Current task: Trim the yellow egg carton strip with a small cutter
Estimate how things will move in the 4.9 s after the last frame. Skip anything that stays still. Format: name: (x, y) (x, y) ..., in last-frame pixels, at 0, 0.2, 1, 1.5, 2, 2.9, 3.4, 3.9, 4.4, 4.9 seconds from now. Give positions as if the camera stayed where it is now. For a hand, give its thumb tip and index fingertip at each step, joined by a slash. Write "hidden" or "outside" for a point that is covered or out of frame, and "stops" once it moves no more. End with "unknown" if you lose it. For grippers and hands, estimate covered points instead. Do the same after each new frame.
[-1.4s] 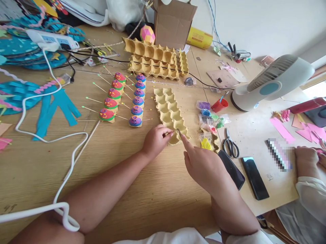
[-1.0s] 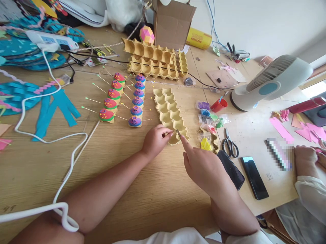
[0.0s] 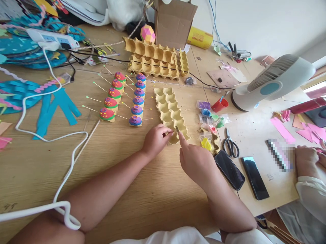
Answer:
yellow two-row egg carton strip: (171, 113) (171, 115) (171, 114) (171, 114) (171, 114) (170, 114) (171, 114) (169, 111) (169, 106) (170, 107)
small red-handled cutter: (178, 132) (179, 135) (181, 137) (180, 137) (180, 138) (183, 140) (181, 140) (188, 134) (183, 134) (182, 141)
left hand: (173, 132)/(173, 133) (173, 133)/(173, 133) (171, 133)/(173, 132) (172, 133)/(174, 132) (172, 133)/(173, 132) (171, 133)/(173, 132) (172, 132)/(173, 132) (176, 139)/(175, 137) (173, 133)/(174, 133) (173, 133)/(173, 134)
right hand: (184, 151)/(182, 134) (184, 152)/(181, 134) (191, 155)/(185, 134) (190, 156)/(184, 139) (187, 154)/(183, 138) (194, 162)/(187, 142) (192, 162)/(185, 142) (190, 141)/(188, 123) (184, 145)/(183, 128) (185, 153)/(183, 135)

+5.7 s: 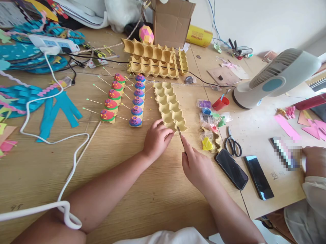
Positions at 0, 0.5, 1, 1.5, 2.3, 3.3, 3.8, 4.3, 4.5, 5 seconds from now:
small red-handled cutter: (181, 138) (182, 138) (181, 137) (179, 133) (179, 134) (178, 130) (179, 134) (181, 136) (179, 135) (179, 133)
right hand: (184, 153)/(182, 135) (186, 154)/(183, 135) (185, 154)/(182, 137) (182, 153)/(181, 135) (181, 149)/(181, 133) (180, 149)/(181, 132) (180, 147)/(181, 131) (179, 147)/(179, 132) (180, 147)/(180, 131) (179, 142)/(179, 127)

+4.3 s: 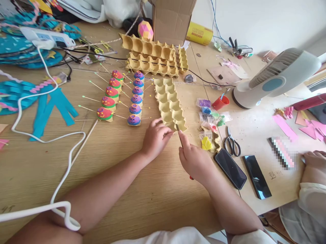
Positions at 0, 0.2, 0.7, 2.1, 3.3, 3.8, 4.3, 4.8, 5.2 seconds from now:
yellow two-row egg carton strip: (169, 105) (168, 106) (169, 105) (169, 105) (168, 105) (168, 105) (168, 110) (170, 112) (170, 114)
small red-handled cutter: (180, 135) (179, 134) (178, 132) (179, 134) (178, 130) (184, 137) (187, 136) (186, 143) (186, 145)
left hand: (173, 131)/(172, 134) (172, 131)/(172, 134) (172, 131)/(172, 134) (172, 131)/(172, 133) (172, 131)/(172, 134) (172, 131)/(173, 133) (170, 129)/(171, 121) (171, 132)/(173, 127) (170, 132)/(174, 126)
right hand: (178, 147)/(178, 131) (180, 146)/(180, 130) (178, 141)/(178, 126) (179, 145)/(180, 130) (177, 140)/(178, 125) (184, 142)/(181, 128) (186, 140)/(184, 126) (189, 150)/(184, 134) (190, 154)/(184, 139)

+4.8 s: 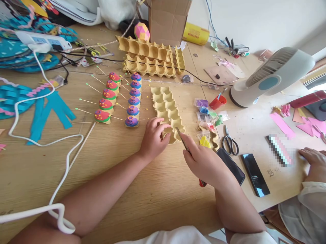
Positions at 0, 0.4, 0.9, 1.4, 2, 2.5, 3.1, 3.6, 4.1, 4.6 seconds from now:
yellow two-row egg carton strip: (167, 113) (168, 115) (169, 115) (169, 121) (169, 122) stops
small red-handled cutter: (184, 144) (184, 146) (185, 146) (184, 139) (182, 143) (179, 141) (178, 141) (178, 141) (176, 137) (177, 138)
right hand: (187, 150)/(182, 135) (188, 154)/(182, 140) (189, 154)/(182, 138) (185, 145)/(180, 130) (184, 148)/(179, 133) (182, 150)/(178, 134) (181, 151)/(178, 134) stops

